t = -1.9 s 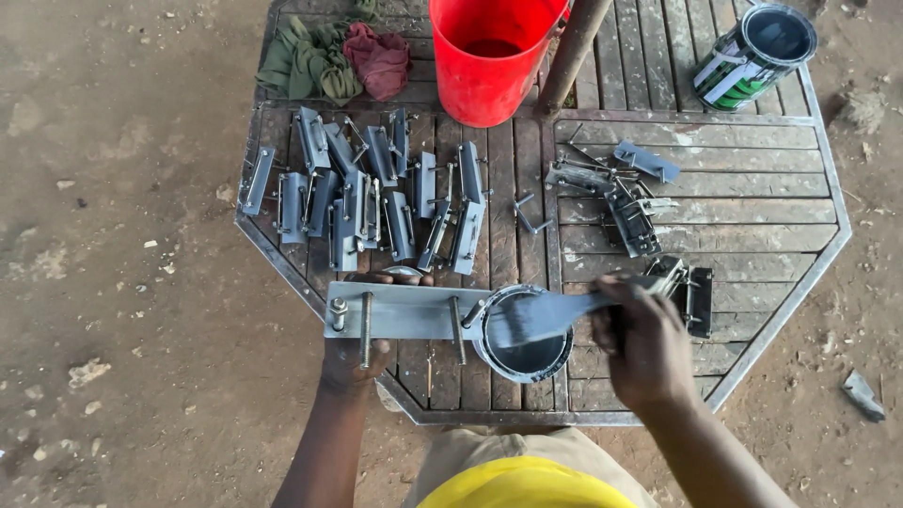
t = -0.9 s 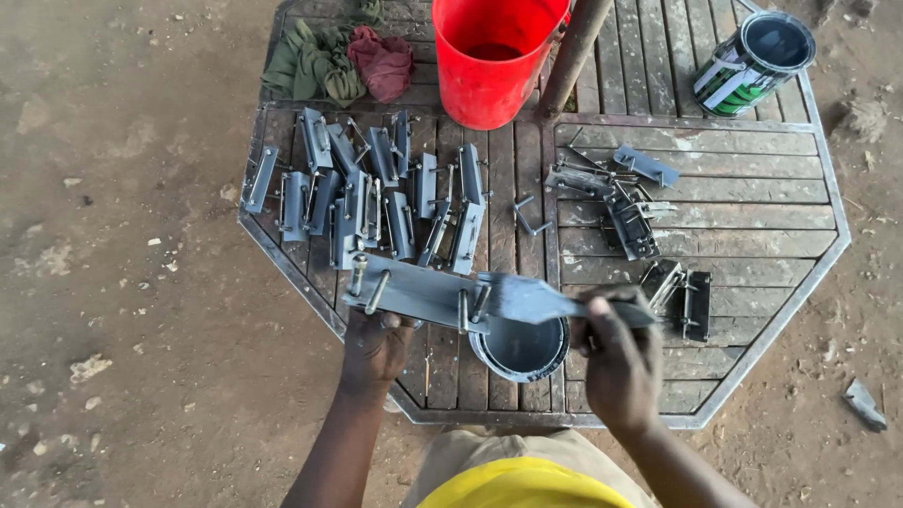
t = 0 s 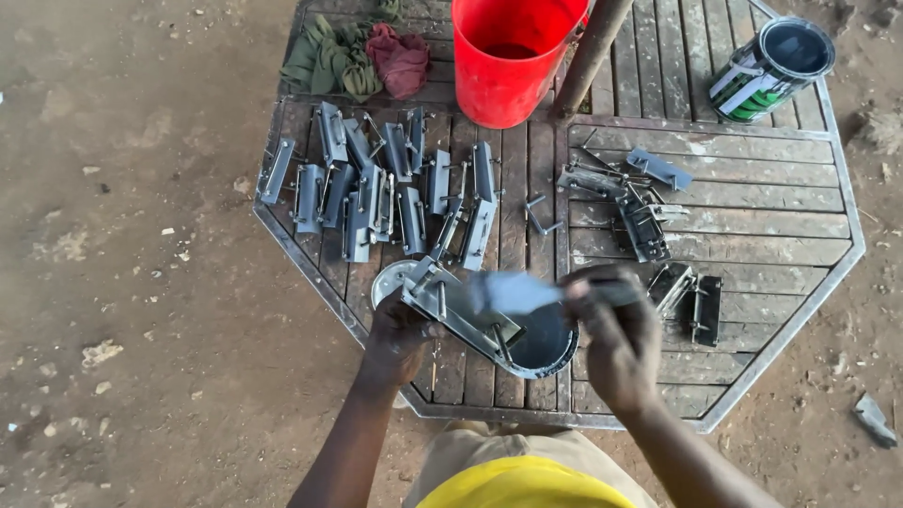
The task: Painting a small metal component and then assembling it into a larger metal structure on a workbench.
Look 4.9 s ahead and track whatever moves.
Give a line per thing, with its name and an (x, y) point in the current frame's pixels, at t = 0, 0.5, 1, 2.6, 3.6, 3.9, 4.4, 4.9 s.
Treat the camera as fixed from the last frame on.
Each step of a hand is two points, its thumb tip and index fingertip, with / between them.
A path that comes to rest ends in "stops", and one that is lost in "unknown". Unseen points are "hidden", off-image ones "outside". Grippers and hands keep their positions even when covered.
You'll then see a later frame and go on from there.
metal angle bracket with bolts: (459, 310) (436, 298) (433, 298) (425, 312) (423, 315) (428, 313) (435, 302) (446, 290)
grey paintbrush: (543, 294) (578, 321) (613, 331) (555, 334) (574, 342) (583, 348) (578, 328) (588, 322)
left hand: (448, 328)/(436, 283) (421, 317)/(412, 281) (417, 322)/(398, 272) (401, 344)/(414, 276) (404, 342)/(392, 270) (414, 346)/(415, 278) (417, 329)/(395, 277) (423, 312)/(411, 278)
right hand: (577, 289)/(566, 293) (643, 323)/(626, 329) (669, 343)/(655, 342) (595, 309)/(585, 322) (618, 335)/(613, 342) (638, 343)/(615, 355) (639, 335)/(632, 345) (646, 337)/(626, 343)

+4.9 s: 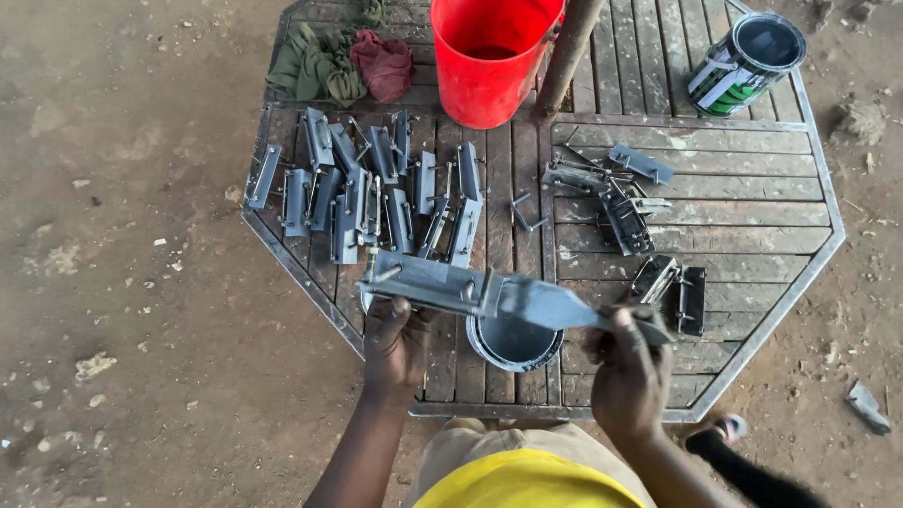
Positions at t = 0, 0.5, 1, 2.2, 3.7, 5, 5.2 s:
metal angle bracket with bolts: (430, 284) (437, 290) (448, 296) (488, 295) (464, 308) (461, 303) (468, 300)
grey paintbrush: (567, 309) (563, 317) (565, 326) (609, 315) (531, 320) (522, 327) (522, 328)
left hand: (408, 305)/(396, 272) (413, 287)/(420, 281) (429, 293)/(433, 295) (468, 289)/(465, 298) (444, 302)/(450, 312) (438, 296)/(440, 294) (441, 297)/(445, 290)
right hand: (623, 320)/(605, 328) (607, 329)/(592, 331) (597, 329)/(590, 335) (638, 336)/(635, 327) (525, 319)/(532, 315) (519, 333)/(525, 331) (522, 329)/(525, 326)

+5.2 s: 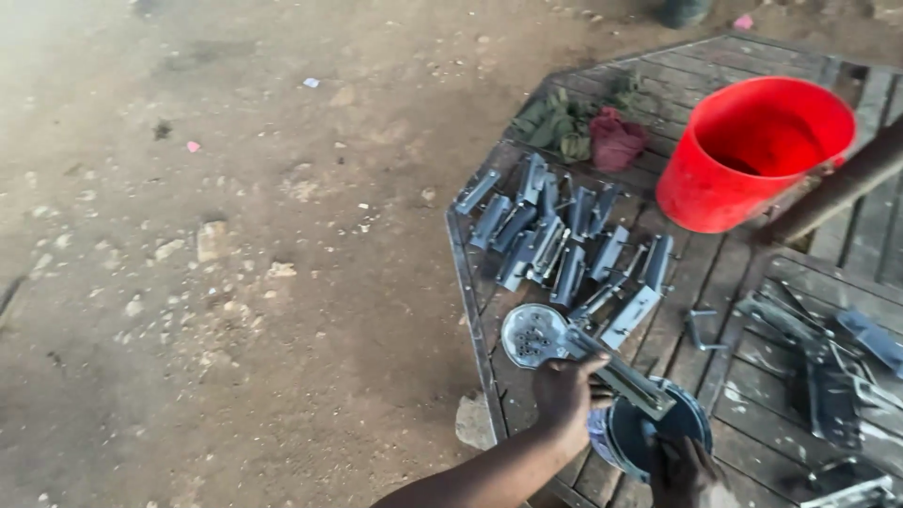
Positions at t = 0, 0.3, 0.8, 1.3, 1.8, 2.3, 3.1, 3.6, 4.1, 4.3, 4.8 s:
metal angle bracket with bolts: (621, 375) (619, 369) (602, 353) (605, 347) (605, 344) (607, 345) (618, 356) (621, 360) (637, 389) (631, 387) (638, 384)
grey paintbrush: (652, 436) (652, 430) (706, 417) (713, 412) (708, 416) (719, 447) (708, 418) (729, 440) (709, 387) (708, 423) (732, 456)
left hand: (596, 359)/(601, 355) (602, 352)/(605, 348) (593, 337)/(588, 346) (598, 329)/(579, 346) (604, 330)/(577, 344) (597, 327)/(577, 348) (621, 344)/(595, 349) (628, 353)/(598, 359) (647, 377)/(617, 369) (640, 377)/(611, 365) (643, 370)/(608, 374)
right hand: (652, 437)/(657, 436) (655, 442)/(658, 440) (744, 460)/(719, 460) (758, 453)/(745, 447) (729, 446)/(722, 436) (748, 468)/(734, 462) (733, 443)/(727, 435) (757, 458)/(749, 455) (735, 415)/(729, 403) (731, 453)/(725, 440) (762, 481)/(753, 470)

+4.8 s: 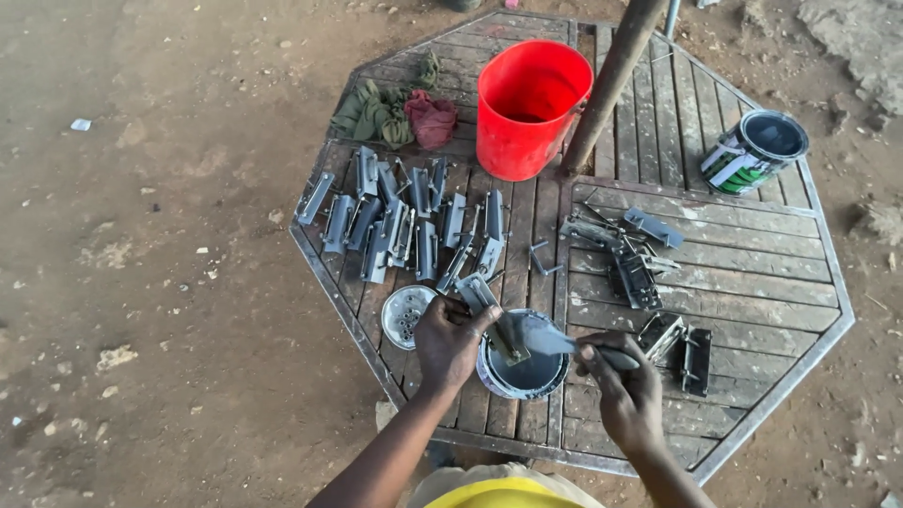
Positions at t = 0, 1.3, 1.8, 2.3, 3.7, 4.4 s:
metal angle bracket with bolts: (492, 319) (477, 301) (480, 304) (473, 329) (353, 373) (347, 351)
left hand: (491, 305)/(469, 320) (471, 290)/(452, 319) (474, 293)/(458, 316) (456, 320)/(451, 324) (340, 374)/(344, 363) (341, 356)/(336, 356)
right hand: (593, 354)/(588, 349) (589, 351)/(585, 352) (611, 337)/(604, 344) (578, 351)/(579, 344) (422, 315)/(424, 308) (428, 322)/(419, 316)

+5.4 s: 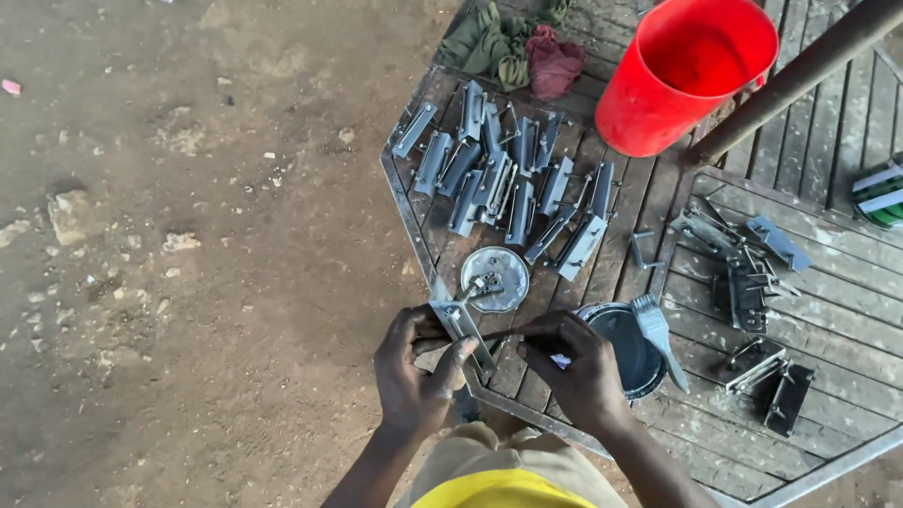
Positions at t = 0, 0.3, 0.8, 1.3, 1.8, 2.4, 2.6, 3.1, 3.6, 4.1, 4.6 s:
metal angle bracket with bolts: (463, 333) (482, 335) (532, 355) (574, 395) (584, 404) (499, 382) (483, 377) (479, 377) (522, 391) (532, 390) (526, 378)
small metal nut: (519, 333) (542, 336) (579, 353) (608, 384) (612, 385) (551, 376) (537, 378) (536, 387) (562, 386) (571, 391) (575, 388)
left hand: (471, 339)/(447, 316) (492, 354)/(466, 328) (542, 383)/(511, 346) (588, 422)/(553, 388) (596, 425)/(563, 391) (507, 390)/(486, 360) (489, 385)/(468, 351) (485, 381)/(468, 349) (534, 408)/(505, 371) (546, 403)/(516, 373) (540, 388)/(507, 357)
right hand: (519, 353)/(520, 334) (539, 354)/(541, 335) (587, 364)/(576, 345) (613, 374)/(602, 407) (628, 392)/(614, 378) (554, 390)/(554, 368) (542, 391)/(539, 369) (544, 396)/(539, 386) (569, 370)/(564, 406) (574, 386)/(572, 423) (570, 402)/(567, 378)

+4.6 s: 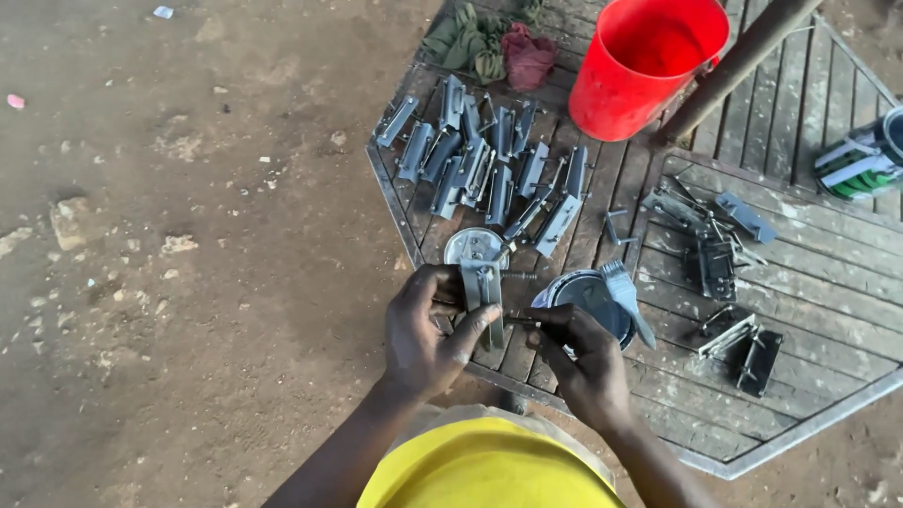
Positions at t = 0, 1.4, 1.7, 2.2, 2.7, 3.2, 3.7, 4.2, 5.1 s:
metal angle bracket with bolts: (483, 299) (585, 285) (603, 278) (536, 238) (506, 225) (543, 237) (555, 229) (545, 212) (533, 221)
small metal nut: (536, 323) hidden hidden hidden hidden (549, 299) (553, 290) (552, 282) (545, 283)
left hand: (494, 306)/(466, 283) (583, 304)/(581, 256) (593, 297)/(594, 255) (528, 255)/(545, 220) (494, 237)/(514, 206) (529, 253)/(544, 214) (540, 246)/(553, 212) (536, 225)/(544, 196) (533, 229)/(539, 202)
right hand: (533, 336)/(530, 315) (602, 317)/(583, 359) (605, 319)/(587, 330) (557, 292)/(522, 322) (525, 280)/(500, 300) (552, 295)/(528, 317) (559, 296)/(555, 296) (559, 288)/(555, 283) (554, 277)/(542, 292)

